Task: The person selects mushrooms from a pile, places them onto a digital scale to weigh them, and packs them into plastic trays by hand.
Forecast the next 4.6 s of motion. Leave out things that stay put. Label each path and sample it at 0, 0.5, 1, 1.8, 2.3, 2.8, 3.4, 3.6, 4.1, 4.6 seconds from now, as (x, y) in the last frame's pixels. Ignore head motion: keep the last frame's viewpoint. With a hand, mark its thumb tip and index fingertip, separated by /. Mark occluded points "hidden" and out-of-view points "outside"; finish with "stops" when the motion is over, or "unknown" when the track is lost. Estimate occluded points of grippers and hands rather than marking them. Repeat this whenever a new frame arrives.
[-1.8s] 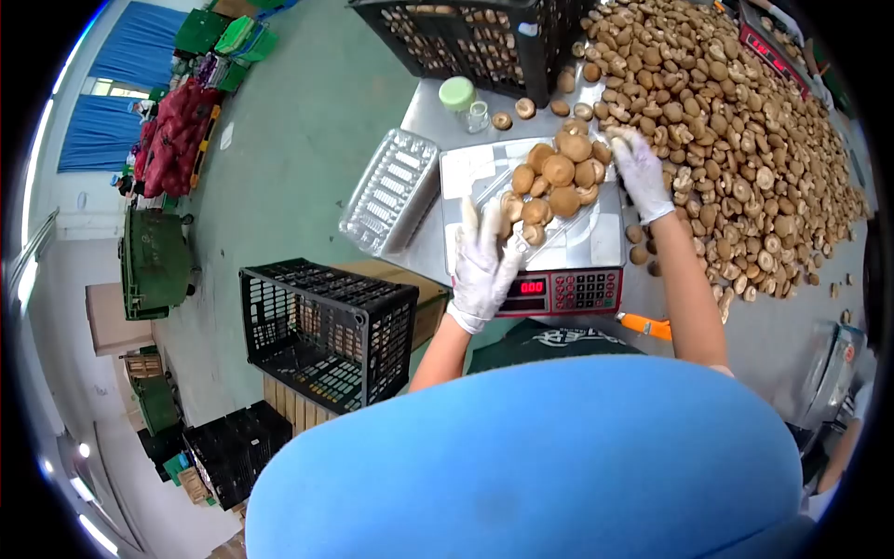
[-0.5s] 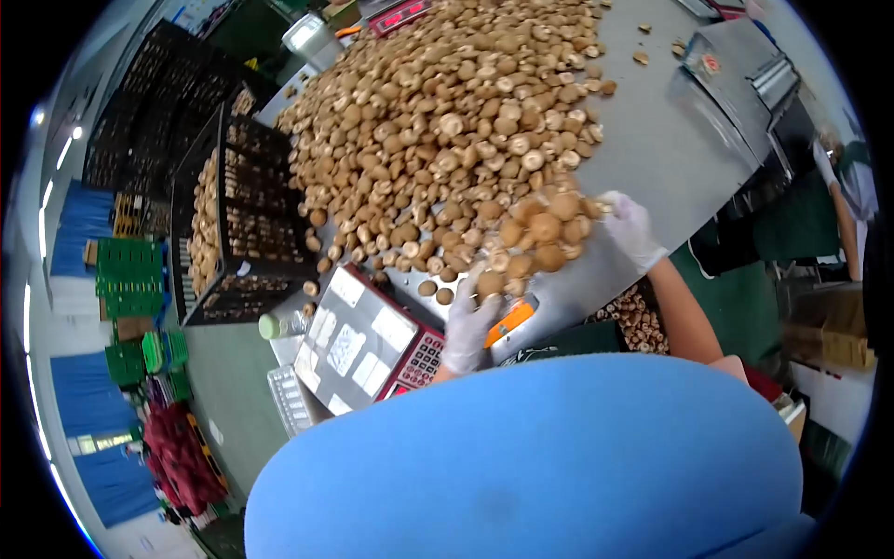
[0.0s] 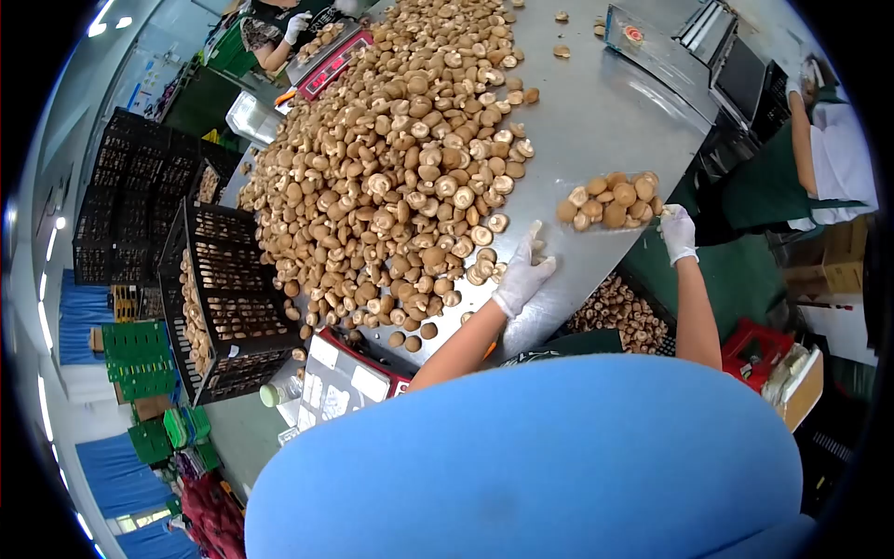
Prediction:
clear plastic mushroom tray: hidden hidden hidden (307, 458) (329, 411) (294, 377) stops
left hand: (555, 260)/(537, 225) (343, 519)/(329, 520) (275, 522)/(264, 520) (322, 461)/(322, 462) (327, 443)/(321, 443) (312, 493)/(274, 484) (298, 480)/(272, 456) (303, 393)/(289, 369) (385, 307)/(384, 287) (367, 222)/(360, 210)
right hand: (664, 212)/(661, 210) (514, 242)/(504, 228) (492, 269)/(482, 253) (509, 267)/(504, 254) (511, 266)/(505, 252) (406, 334)/(380, 306) (413, 303)/(417, 285) (402, 280)/(409, 270) (387, 208)/(383, 197) (393, 219)/(397, 197)

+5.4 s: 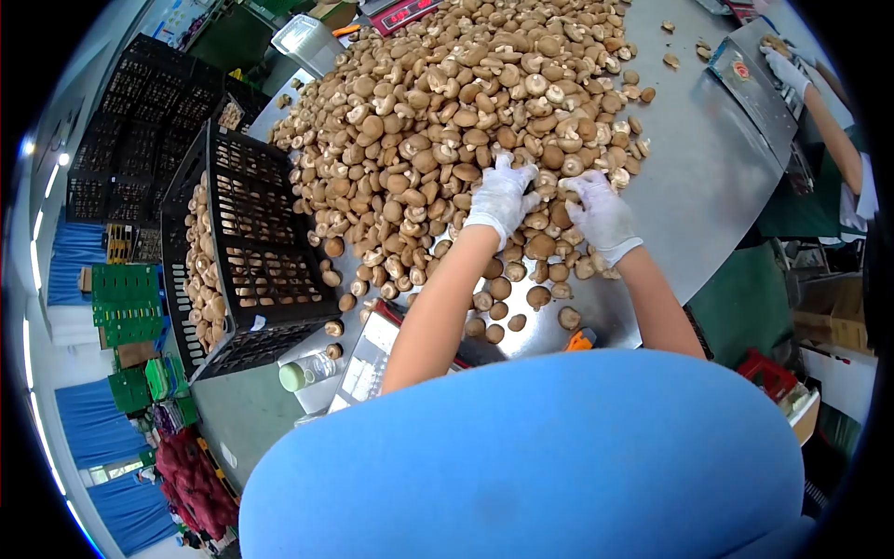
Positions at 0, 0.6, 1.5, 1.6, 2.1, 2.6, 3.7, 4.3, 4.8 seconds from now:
handful of brown mushrooms: (514, 164) (475, 202) (342, 411) (345, 438) (360, 430) (386, 414) stops
handful of brown mushrooms: (570, 193) (557, 197) (475, 272) (438, 315) (378, 398) (414, 380) stops
left hand: (531, 199)/(533, 173) (474, 219)/(487, 190) (318, 413)/(332, 409) (324, 446)/(337, 433) (361, 436)/(340, 425) (359, 441)/(341, 429) (413, 408)/(381, 390) (563, 335)/(563, 300) (548, 312)/(544, 282)
right hand: (569, 207)/(566, 185) (552, 217)/(559, 194) (455, 246)/(442, 271) (405, 298)/(404, 329) (379, 426)/(365, 402) (391, 376)/(368, 356) (581, 327)/(575, 298) (605, 269)/(601, 259) (617, 282)/(586, 259)

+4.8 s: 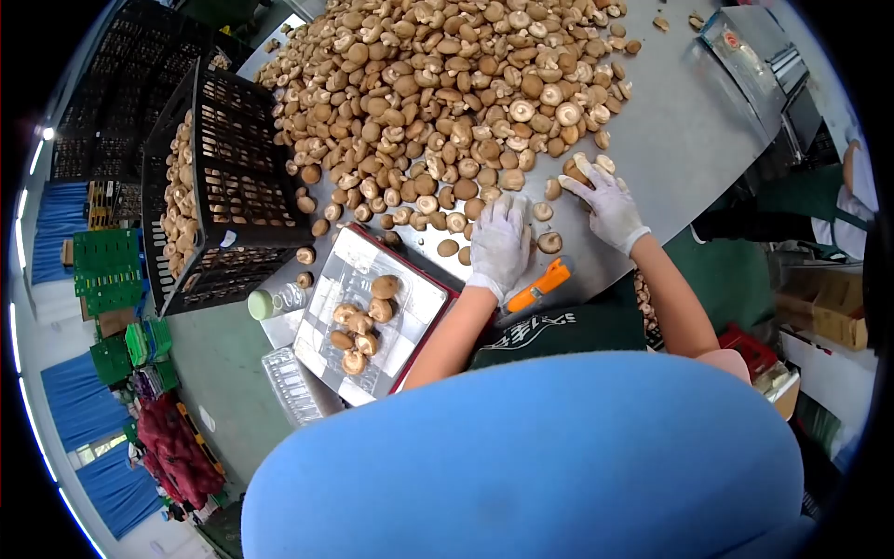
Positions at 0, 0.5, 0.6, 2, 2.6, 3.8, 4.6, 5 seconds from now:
handful of brown mushrooms: hidden hidden hidden (547, 223) (538, 260) (542, 180) (559, 250) (568, 212)
handful of brown mushrooms: hidden hidden hidden hidden hidden (603, 167) (613, 199) (610, 214)
left hand: (524, 230)/(520, 198) (516, 192)/(507, 179) (513, 193)/(507, 178) (574, 225)/(550, 199) (540, 249)/(551, 227) (556, 187)/(552, 177) (581, 256)/(565, 244) (573, 211)/(582, 191)
right hand: (595, 208)/(564, 182) (645, 175)/(636, 138) (637, 171)/(626, 135) (570, 207)/(565, 210) (579, 201)/(588, 192) (593, 176)/(581, 151) (606, 206)/(601, 197) (610, 219)/(607, 213)

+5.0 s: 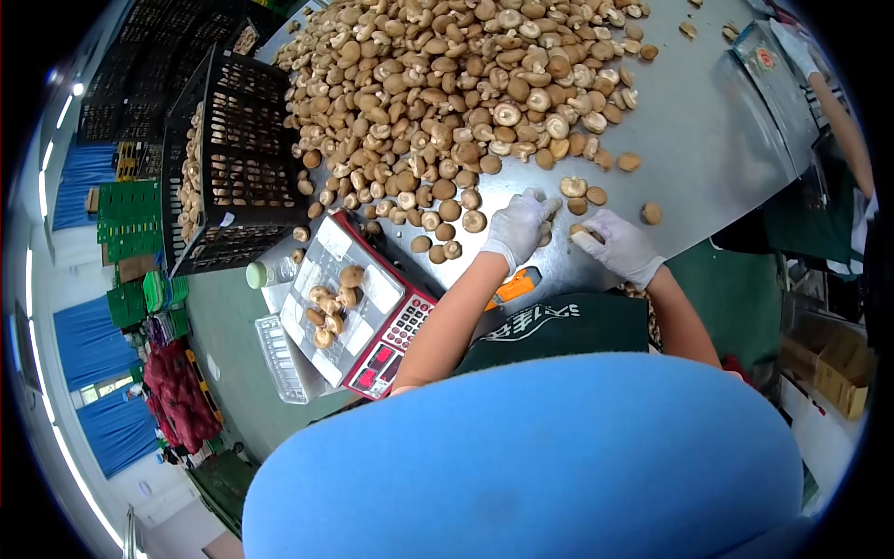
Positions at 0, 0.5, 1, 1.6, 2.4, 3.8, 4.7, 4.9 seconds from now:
handful of brown mushrooms: (545, 224) (523, 240) (517, 246) (517, 246) (517, 246) hidden hidden hidden
handful of brown mushrooms: hidden hidden hidden (557, 157) (588, 179) (313, 319) hidden hidden
handful of brown mushrooms: (581, 233) (583, 141) (612, 151) (617, 161) (682, 184) (319, 298) hidden hidden
left hand: (545, 224)/(558, 204) (532, 236)/(532, 217) (554, 142)/(564, 124) (549, 185)/(550, 180) (599, 192)/(603, 162) (334, 323)/(293, 303) (330, 310)/(290, 304) (329, 314)/(290, 310)
right hand: (578, 239)/(580, 231) (578, 153)/(584, 126) (605, 152)/(605, 141) (619, 175)/(615, 148) (670, 193)/(668, 166) (327, 309)/(293, 297) (523, 109)/(515, 76) (524, 80)/(526, 57)

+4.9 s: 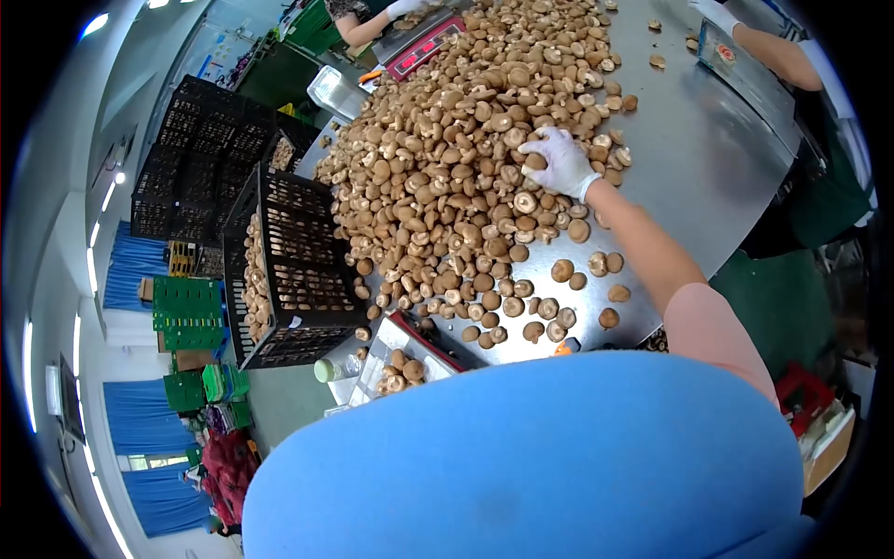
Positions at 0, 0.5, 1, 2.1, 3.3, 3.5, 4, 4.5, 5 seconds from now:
handful of brown mushrooms: (538, 154) (532, 183) (448, 339) (379, 428) (376, 431) hidden hidden hidden hidden
left hand: (394, 399)/(359, 397) (393, 403)/(357, 403) (351, 459)/(328, 462) (398, 441)/(359, 430) (370, 442)/(340, 436) (400, 426)/(369, 412) (414, 413)/(390, 392) (365, 454)/(336, 450) (368, 455)/(343, 450)
right hand: (528, 171)/(525, 149) (545, 161)/(523, 149) (440, 306)/(431, 317) (395, 427)/(360, 414) (386, 365)/(382, 354) (400, 371)/(395, 358) (398, 381)/(394, 367) (386, 433)/(373, 426) (423, 345)/(419, 330)

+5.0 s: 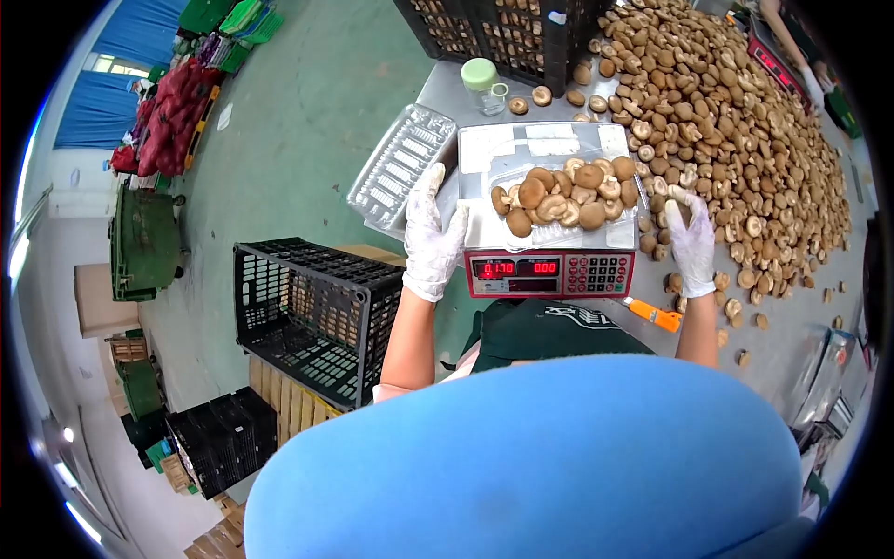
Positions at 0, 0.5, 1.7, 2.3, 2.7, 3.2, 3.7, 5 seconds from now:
clear plastic mushroom tray: (563, 194) (563, 194) (563, 194) (563, 194) (563, 194) (563, 194) (563, 194) (697, 274)
brown mushroom: hidden hidden hidden (680, 239) (665, 244) (592, 208) (584, 210) hidden
left hand: (463, 206)/(438, 170) (576, 227)/(575, 211) (594, 247)/(613, 217) (529, 213)/(533, 182) (466, 208)/(458, 179) (461, 212)/(450, 185) (470, 209)/(464, 180) (655, 266)/(657, 228)
right hand: (668, 205)/(672, 191) (596, 223)/(597, 200) (672, 341)/(673, 321) (676, 259)/(683, 242) (680, 241)/(673, 224) (595, 215)/(605, 176) (672, 214)/(685, 192) (732, 317)/(735, 307)

